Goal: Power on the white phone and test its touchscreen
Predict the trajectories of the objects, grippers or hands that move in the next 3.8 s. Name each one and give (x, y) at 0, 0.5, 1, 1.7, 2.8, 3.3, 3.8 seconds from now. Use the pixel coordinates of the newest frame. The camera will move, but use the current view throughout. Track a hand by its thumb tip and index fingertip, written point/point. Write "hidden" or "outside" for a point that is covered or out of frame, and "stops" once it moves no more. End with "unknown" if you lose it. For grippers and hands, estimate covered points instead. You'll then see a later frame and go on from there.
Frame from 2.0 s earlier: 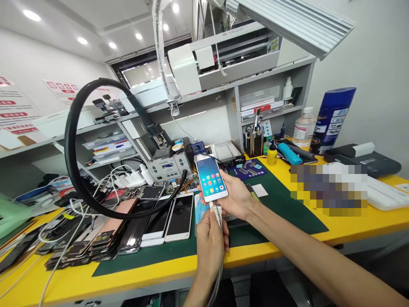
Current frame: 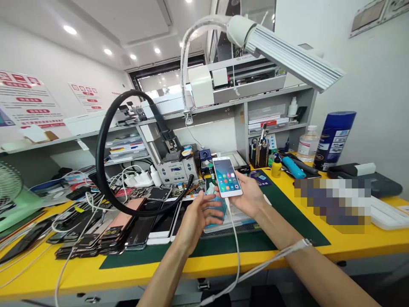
white smartphone: (227, 177) (199, 191) (180, 176) (180, 182) (189, 183) (181, 181) (178, 182)
white multi-head charging cable: (238, 266) (214, 263) (190, 260) (187, 263) (188, 264) (191, 258) (190, 256)
left hand: (205, 191)/(217, 198) (191, 187)/(209, 191) (167, 172)/(188, 173) (169, 178)/(188, 180) (178, 179)/(198, 180) (173, 179)/(188, 175) (169, 179)/(183, 175)
right hand: (233, 171)/(220, 174) (203, 179)/(202, 189) (217, 183)/(219, 180) (208, 170)/(211, 165) (207, 179)/(208, 169) (213, 185)/(213, 177) (206, 181)/(208, 176)

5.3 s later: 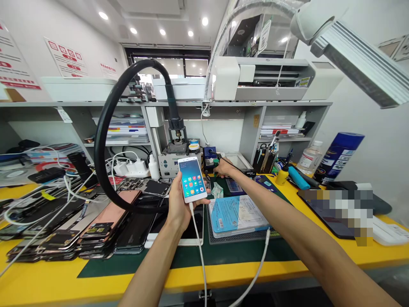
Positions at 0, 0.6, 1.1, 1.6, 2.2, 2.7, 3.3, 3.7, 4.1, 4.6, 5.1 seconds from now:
white smartphone: (192, 179) (191, 179) (191, 180) (194, 180) (222, 182) (229, 182) (230, 188) stops
white multi-head charging cable: (203, 266) (202, 263) (201, 259) (202, 258) (222, 259) (234, 241) (232, 240) stops
left hand: (184, 173)/(198, 171) (184, 173)/(197, 173) (185, 174)/(197, 172) (186, 174)/(198, 171) (212, 174)/(229, 174) (220, 175)/(235, 176) (223, 180)/(237, 181) (228, 186)/(232, 183) (221, 180)/(234, 179) stops
right hand: (213, 171)/(216, 171) (211, 171)/(214, 170) (208, 170)/(211, 168) (209, 171)/(212, 169) (231, 177)/(222, 179) (238, 191)/(229, 183) (234, 195)/(225, 182) (236, 191)/(227, 182) (238, 192)/(228, 184) (238, 189)/(227, 182) (237, 183)/(237, 190)

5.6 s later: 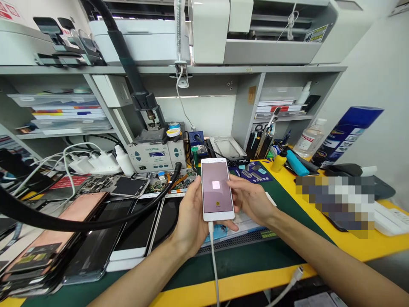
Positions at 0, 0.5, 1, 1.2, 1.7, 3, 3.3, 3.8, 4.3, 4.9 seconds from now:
white smartphone: (217, 189) (217, 189) (217, 189) (217, 190) (217, 190) (208, 190) (205, 191) (207, 194) stops
white multi-head charging cable: (215, 268) (215, 266) (214, 262) (214, 261) (215, 259) (218, 257) (214, 264) (217, 268) stops
left hand: (203, 177)/(226, 177) (203, 177)/(226, 175) (204, 178)/(225, 177) (204, 177)/(225, 177) (206, 180)/(223, 176) (191, 166)/(202, 169) (192, 169)/(199, 172) (189, 165)/(197, 172) (200, 170)/(204, 176) (195, 167)/(202, 177)
right hand: (227, 182)/(220, 186) (227, 182)/(218, 184) (228, 176)/(219, 184) (229, 175)/(218, 186) (228, 174)/(222, 190) (223, 183)/(203, 195) (224, 190)/(203, 204) (222, 183)/(201, 198) stops

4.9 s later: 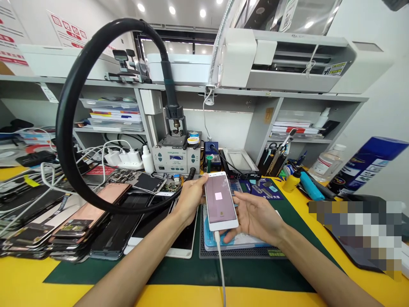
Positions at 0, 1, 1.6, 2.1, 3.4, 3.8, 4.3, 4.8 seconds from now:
white smartphone: (220, 200) (227, 196) (227, 195) (228, 196) (228, 197) (230, 199) stops
white multi-head charging cable: (222, 271) (227, 270) (227, 261) (228, 257) (230, 261) (230, 259) (231, 258) (233, 264)
left hand: (211, 174)/(216, 184) (218, 176)/(238, 188) (216, 173)/(242, 192) (219, 175)/(243, 193) (218, 178)/(237, 187) (218, 177)/(237, 187) (226, 183)/(239, 190) (225, 182)/(240, 190)
right hand: (233, 192)/(214, 201) (240, 188)/(221, 188) (238, 192)/(221, 188) (239, 191)/(222, 187) (237, 186)/(224, 190) (237, 185)/(222, 186) stops

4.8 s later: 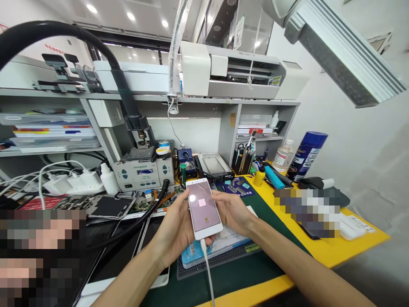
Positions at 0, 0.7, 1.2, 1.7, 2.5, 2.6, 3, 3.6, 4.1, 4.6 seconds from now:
white smartphone: (203, 208) (204, 209) (204, 209) (204, 209) (204, 208) (204, 209) (191, 196) (180, 195) (182, 194) (186, 195)
white multi-head charging cable: (210, 275) (209, 276) (209, 279) (209, 280) (209, 279) (209, 279) (204, 277) (199, 284) (199, 285) (192, 302)
left hand: (195, 191)/(212, 195) (197, 190)/(212, 194) (197, 192)/(212, 195) (198, 193)/(211, 195) (197, 193)/(209, 193) (196, 192)/(209, 193) (180, 182)/(197, 183) (166, 182)/(185, 179) (165, 182)/(187, 178) (167, 182)/(193, 181)
right hand: (211, 196)/(198, 193) (212, 190)/(196, 195) (212, 190)/(196, 196) (212, 191)/(196, 196) (211, 191)/(196, 195) (211, 191)/(196, 196) (216, 186)/(207, 189) (181, 222)/(191, 237) (182, 224)/(191, 237) (174, 237)/(177, 228)

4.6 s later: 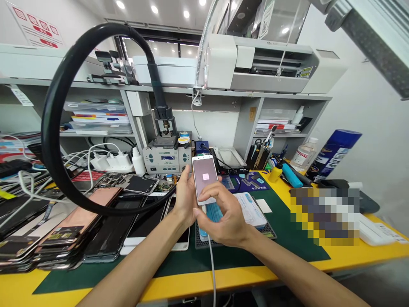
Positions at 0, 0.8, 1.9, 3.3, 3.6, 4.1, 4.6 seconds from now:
white smartphone: (206, 179) (208, 178) (214, 182) (211, 186) (209, 184) (204, 179) (204, 180)
left hand: (190, 166)/(212, 168) (194, 165)/(216, 167) (205, 173)/(210, 174) (202, 172)/(221, 174) (199, 171)/(218, 172) (192, 168)/(211, 166) (190, 169)/(209, 166)
right hand: (198, 209)/(202, 202) (195, 212)/(200, 209) (200, 183)/(204, 186) (227, 174)/(220, 170) (221, 177)/(211, 174) (212, 193)/(214, 189) (199, 195)/(208, 176)

